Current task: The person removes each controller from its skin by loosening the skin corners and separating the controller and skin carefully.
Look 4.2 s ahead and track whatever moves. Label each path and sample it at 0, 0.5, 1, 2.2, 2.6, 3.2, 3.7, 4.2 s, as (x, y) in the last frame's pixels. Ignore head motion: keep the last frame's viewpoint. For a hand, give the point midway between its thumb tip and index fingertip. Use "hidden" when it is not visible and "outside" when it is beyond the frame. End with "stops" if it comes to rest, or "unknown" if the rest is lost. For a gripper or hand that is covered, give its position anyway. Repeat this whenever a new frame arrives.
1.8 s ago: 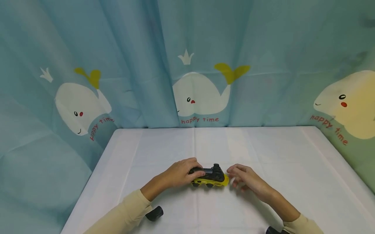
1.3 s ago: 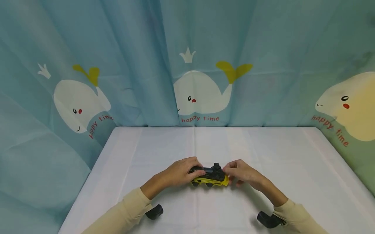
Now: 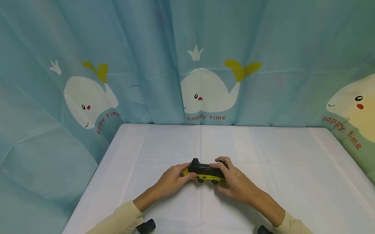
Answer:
black game controller: (207, 170) (207, 169) (209, 169) (210, 169) (207, 168) (207, 168) (208, 159) (212, 161)
yellow silicone controller skin: (207, 177) (207, 176) (209, 176) (211, 179) (209, 180) (206, 178) (209, 165) (211, 169)
left hand: (196, 169) (194, 167) (206, 178) (205, 176) (201, 178) (199, 184) (204, 174) (211, 166)
right hand: (212, 176) (210, 176) (213, 167) (214, 166) (214, 165) (213, 164) (216, 174) (216, 171)

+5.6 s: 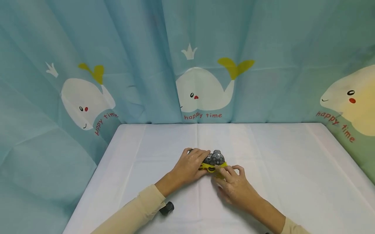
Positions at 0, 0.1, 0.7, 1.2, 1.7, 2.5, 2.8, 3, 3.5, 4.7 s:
left hand: (209, 163) (209, 162) (201, 170) (198, 170) (198, 173) (193, 165) (190, 165) (191, 167) (188, 172) (192, 171)
right hand: (217, 184) (218, 180) (220, 172) (220, 174) (220, 174) (221, 172) (221, 171) (223, 172) (224, 174) (220, 174)

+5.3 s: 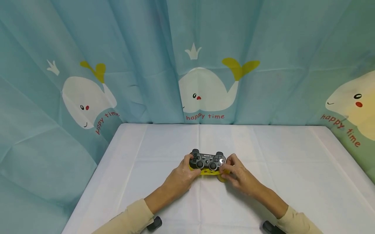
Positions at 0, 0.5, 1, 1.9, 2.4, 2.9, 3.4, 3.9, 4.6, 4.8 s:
black game controller: (207, 161) (207, 159) (207, 160) (207, 159) (206, 158) (207, 159) (207, 172) (206, 159) (206, 166) (205, 165)
yellow silicone controller skin: (208, 172) (207, 168) (207, 171) (206, 168) (206, 167) (207, 164) (207, 166) (206, 162) (206, 169) (205, 170)
left hand: (194, 174) (193, 167) (195, 170) (192, 169) (193, 168) (191, 168) (191, 171) (190, 163) (189, 173) (188, 175)

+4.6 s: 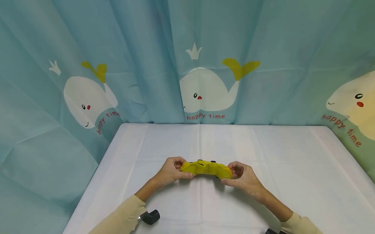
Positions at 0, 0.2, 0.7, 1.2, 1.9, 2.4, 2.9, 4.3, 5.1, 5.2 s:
black game controller: (206, 165) (206, 164) (207, 167) (208, 166) (206, 165) (207, 168) (208, 167) (215, 160) (211, 160) (211, 158)
yellow silicone controller skin: (206, 168) (206, 169) (207, 173) (208, 173) (207, 171) (208, 176) (210, 176) (216, 168) (213, 168) (213, 168)
left hand: (190, 173) (189, 174) (189, 177) (191, 177) (190, 177) (190, 180) (192, 179) (200, 170) (197, 174) (197, 173)
right hand: (225, 177) (224, 177) (225, 181) (227, 180) (225, 176) (225, 183) (227, 180) (234, 172) (229, 170) (229, 169)

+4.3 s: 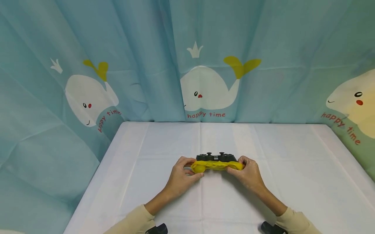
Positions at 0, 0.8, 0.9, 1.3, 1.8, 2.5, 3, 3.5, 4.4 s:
black game controller: (216, 158) (212, 158) (212, 156) (212, 155) (211, 152) (209, 158) (210, 156) stops
yellow silicone controller skin: (216, 166) (214, 166) (213, 166) (213, 164) (216, 169) (216, 170) (216, 167) (212, 168) (215, 185)
left hand: (201, 168) (198, 172) (198, 171) (197, 168) (209, 173) (210, 172) (209, 170) (206, 168) (198, 182)
right hand: (234, 170) (230, 168) (230, 167) (229, 167) (227, 167) (225, 168) (229, 167) (223, 170) (227, 184)

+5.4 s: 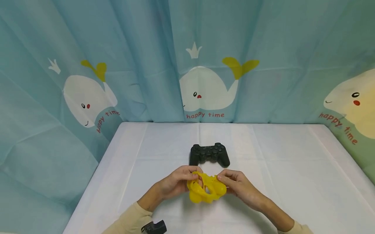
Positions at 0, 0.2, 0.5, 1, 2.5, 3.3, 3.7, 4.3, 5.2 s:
yellow silicone controller skin: (207, 188) (207, 181) (207, 184) (209, 189) (207, 177) (208, 177) (207, 180) (212, 192) (212, 194)
left hand: (201, 178) (201, 180) (203, 185) (212, 181) (198, 175) (204, 173) (206, 173) (210, 184) (213, 179)
right hand: (216, 179) (220, 172) (225, 167) (219, 170) (221, 180) (220, 175) (220, 178) (214, 175) (215, 174)

